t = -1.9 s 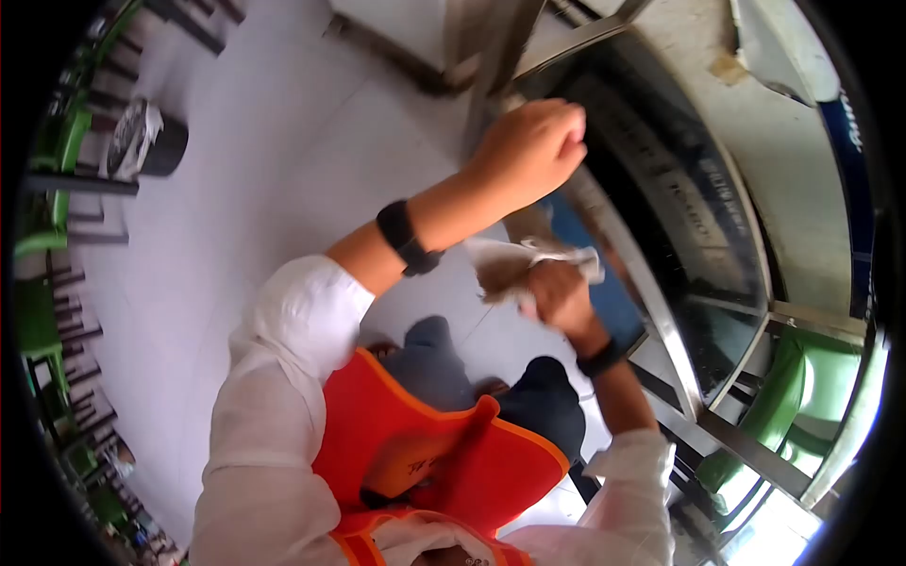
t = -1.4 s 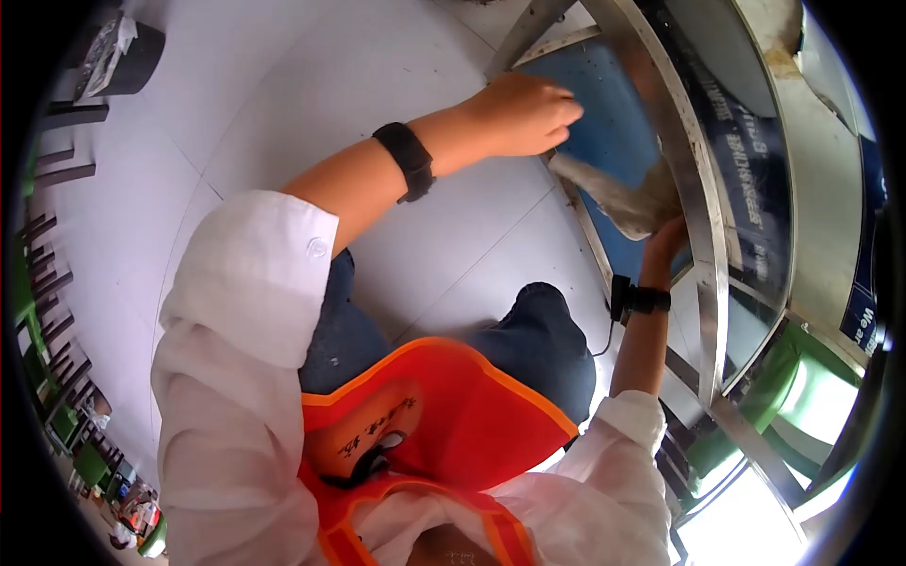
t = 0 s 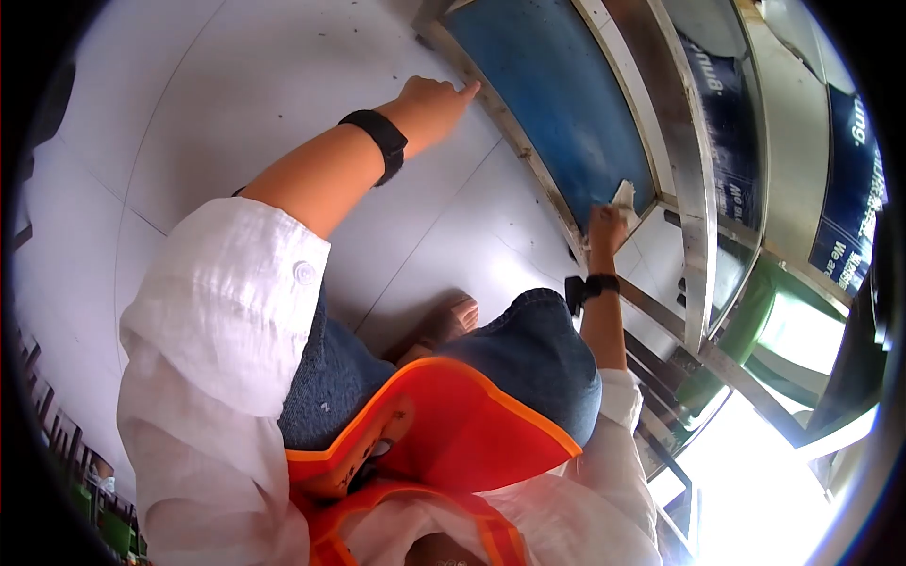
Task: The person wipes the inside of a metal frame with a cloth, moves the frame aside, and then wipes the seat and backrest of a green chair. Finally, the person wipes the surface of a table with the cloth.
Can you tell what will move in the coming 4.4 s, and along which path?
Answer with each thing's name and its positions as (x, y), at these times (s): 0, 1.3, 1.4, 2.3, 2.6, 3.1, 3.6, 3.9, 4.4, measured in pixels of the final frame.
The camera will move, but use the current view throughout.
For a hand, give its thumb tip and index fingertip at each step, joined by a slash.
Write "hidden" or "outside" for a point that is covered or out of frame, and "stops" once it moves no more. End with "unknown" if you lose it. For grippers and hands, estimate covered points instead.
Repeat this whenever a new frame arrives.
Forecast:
beige cleaning cloth: (619, 205) (556, 163) (576, 203) (584, 221) (534, 132) (580, 223) (545, 148) (582, 238) hidden
left hand: (437, 115)/(471, 86) (483, 138)/(511, 117) (508, 120)/(531, 107) (470, 171)/(518, 123) (472, 170)/(518, 122) (451, 170)/(518, 119) (462, 175)/(516, 122) (454, 153)/(512, 120) (457, 173)/(512, 122)
right hand: (590, 206)/(600, 207) (539, 195)/(548, 167) (559, 231)/(574, 204) (571, 226)/(583, 216) (534, 143)/(534, 133) (569, 227)/(577, 229) (520, 163)/(529, 161) (563, 266)/(589, 247) (525, 360)/(525, 359)

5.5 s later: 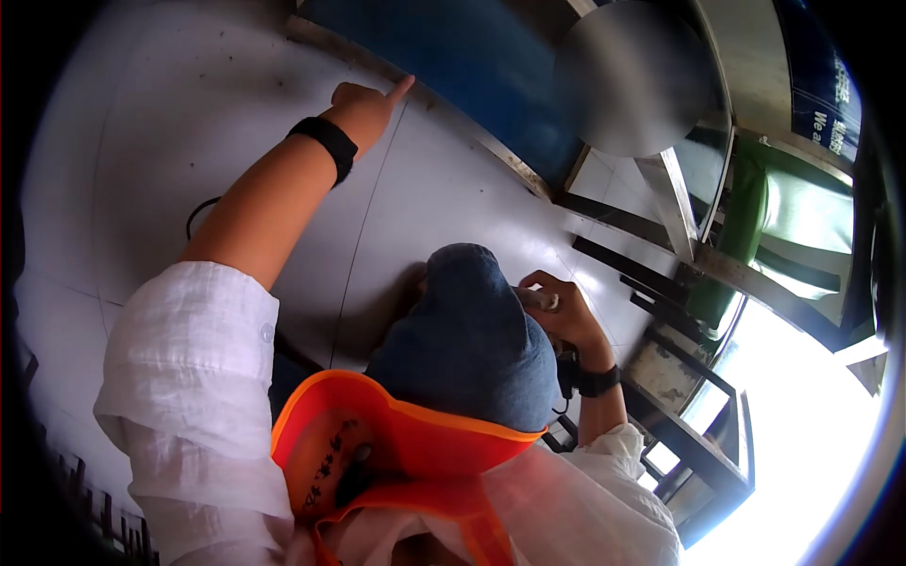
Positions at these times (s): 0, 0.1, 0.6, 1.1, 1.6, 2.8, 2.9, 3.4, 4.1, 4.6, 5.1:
beige cleaning cloth: (537, 299) (530, 294) (596, 244) hidden hidden (459, 297) (468, 280) (462, 196) (300, 171) (452, 192) (445, 204)
left hand: (354, 116)/(401, 79) (353, 115)/(402, 77) (355, 122)/(401, 81) (352, 125)/(398, 83) (353, 127)/(396, 82) (309, 139)/(297, 163) (298, 124)/(295, 149) (292, 41)/(341, 53) (231, 69)/(296, 41) (190, 172)/(190, 172) (250, 148)/(253, 146)
right hand: (522, 314)/(525, 294) (509, 308)/(510, 284) (622, 227)/(643, 194) (495, 278)/(510, 218) (444, 302)/(442, 265) (433, 282)/(409, 246) (463, 254)/(451, 219) (450, 151)/(437, 127) (274, 127)/(275, 123) (402, 182)/(406, 169) (440, 182)/(431, 168)

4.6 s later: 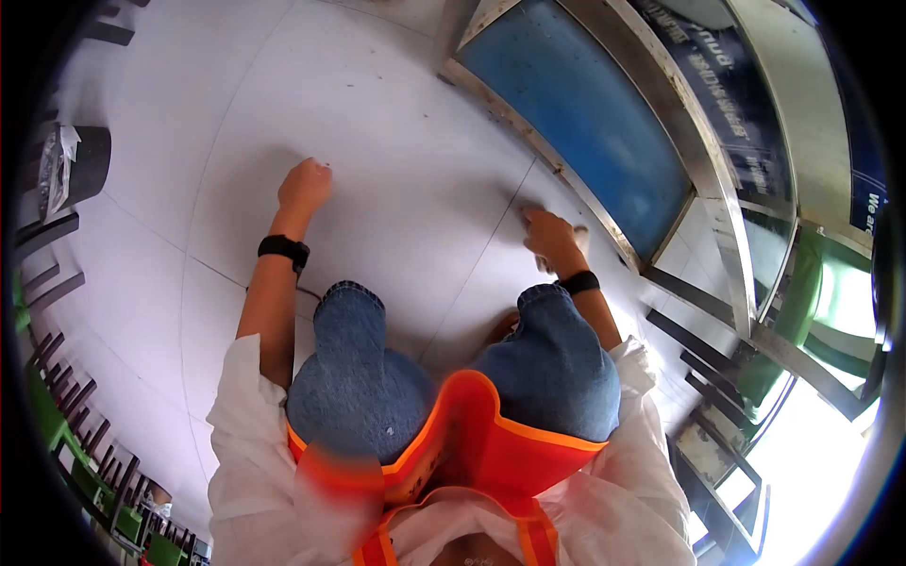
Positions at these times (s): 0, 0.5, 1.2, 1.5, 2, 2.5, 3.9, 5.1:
beige cleaning cloth: (561, 249) (554, 259) (518, 270) (534, 263) (562, 242) (565, 166) (565, 165) (584, 187)
left hand: (326, 171)/(323, 170) (396, 167)/(397, 166) (490, 224)/(490, 224) (434, 181)/(434, 188) (358, 158)/(352, 163) (275, 183)/(274, 170) (283, 139)/(291, 136) (535, 163)/(556, 139)
right hand: (519, 232)/(523, 221) (554, 239)/(547, 225) (524, 243)/(500, 205) (539, 233)/(520, 202) (570, 210)/(564, 197) (580, 164)/(592, 145) (576, 170)/(576, 155) (576, 209)/(596, 184)

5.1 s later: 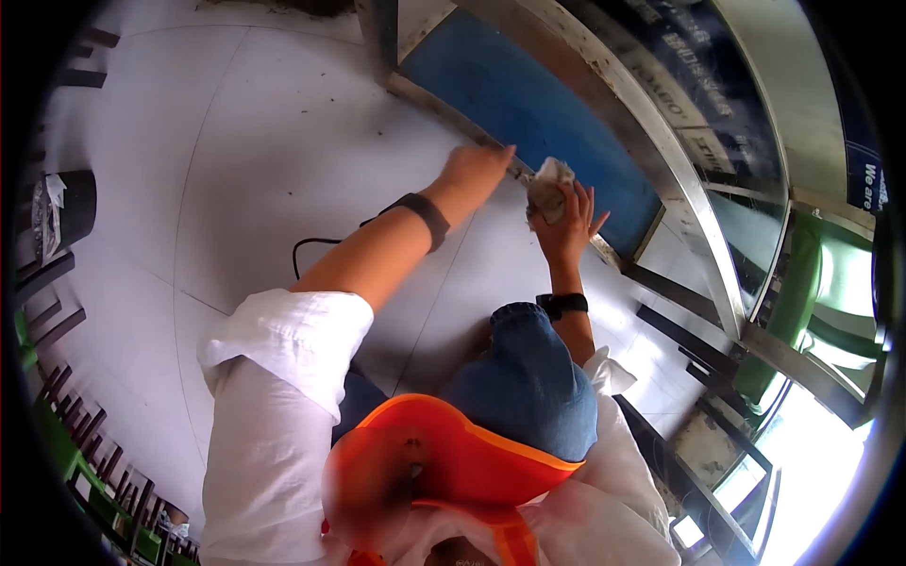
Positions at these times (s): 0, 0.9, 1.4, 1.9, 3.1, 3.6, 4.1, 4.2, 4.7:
beige cleaning cloth: (548, 190) (535, 170) (505, 162) (602, 233) (520, 149) (602, 212) (507, 134) (561, 186) (595, 208)
left hand: (491, 171)/(512, 143) (464, 145)/(485, 111) (415, 99)/(429, 95) (417, 104)/(422, 97) (449, 146)/(467, 115) (385, 116)/(418, 81) (398, 108)/(418, 73) (398, 72)/(390, 70) (228, 233)/(221, 251)
right hand: (542, 213)/(560, 186) (543, 174)/(551, 156) (512, 180)/(512, 160) (615, 228)/(623, 209) (531, 149)/(533, 147) (612, 200)/(624, 197) (505, 152)/(513, 142) (568, 180)/(577, 178) (600, 186)/(605, 188)

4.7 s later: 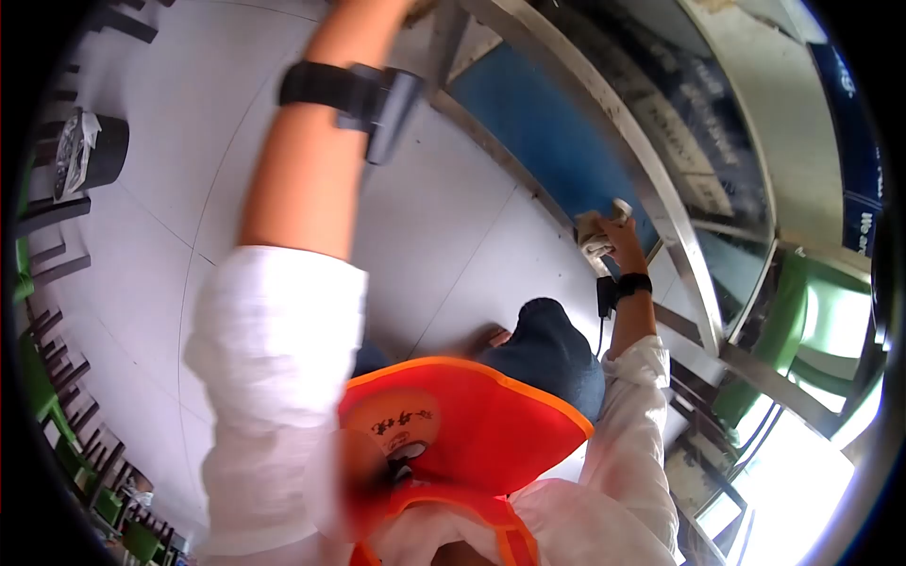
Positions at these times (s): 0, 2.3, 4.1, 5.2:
beige cleaning cloth: (599, 233) hidden (577, 108) hidden

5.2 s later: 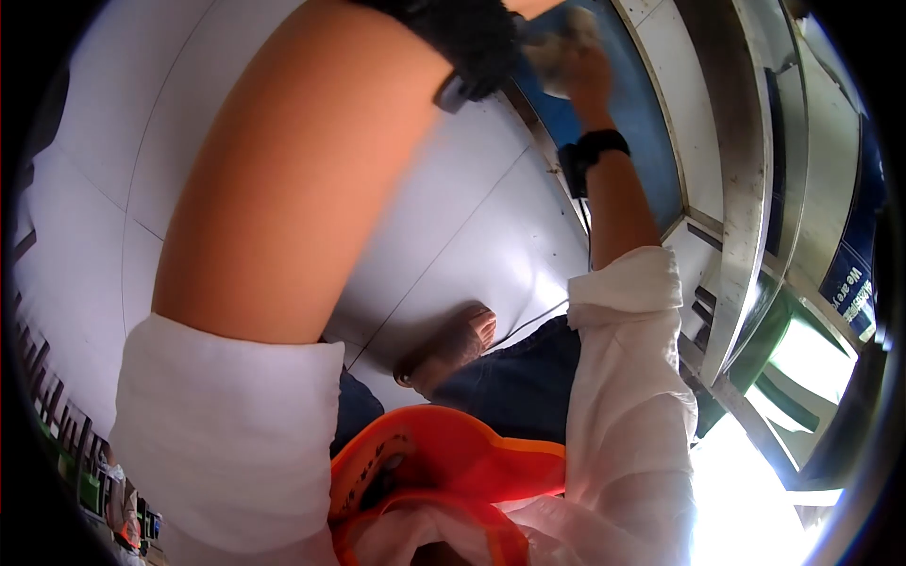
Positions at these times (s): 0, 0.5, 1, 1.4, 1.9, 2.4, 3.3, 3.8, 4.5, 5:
beige cleaning cloth: hidden hidden hidden (643, 198) (568, 76) (587, 143) (571, 118) (565, 94) hidden hidden

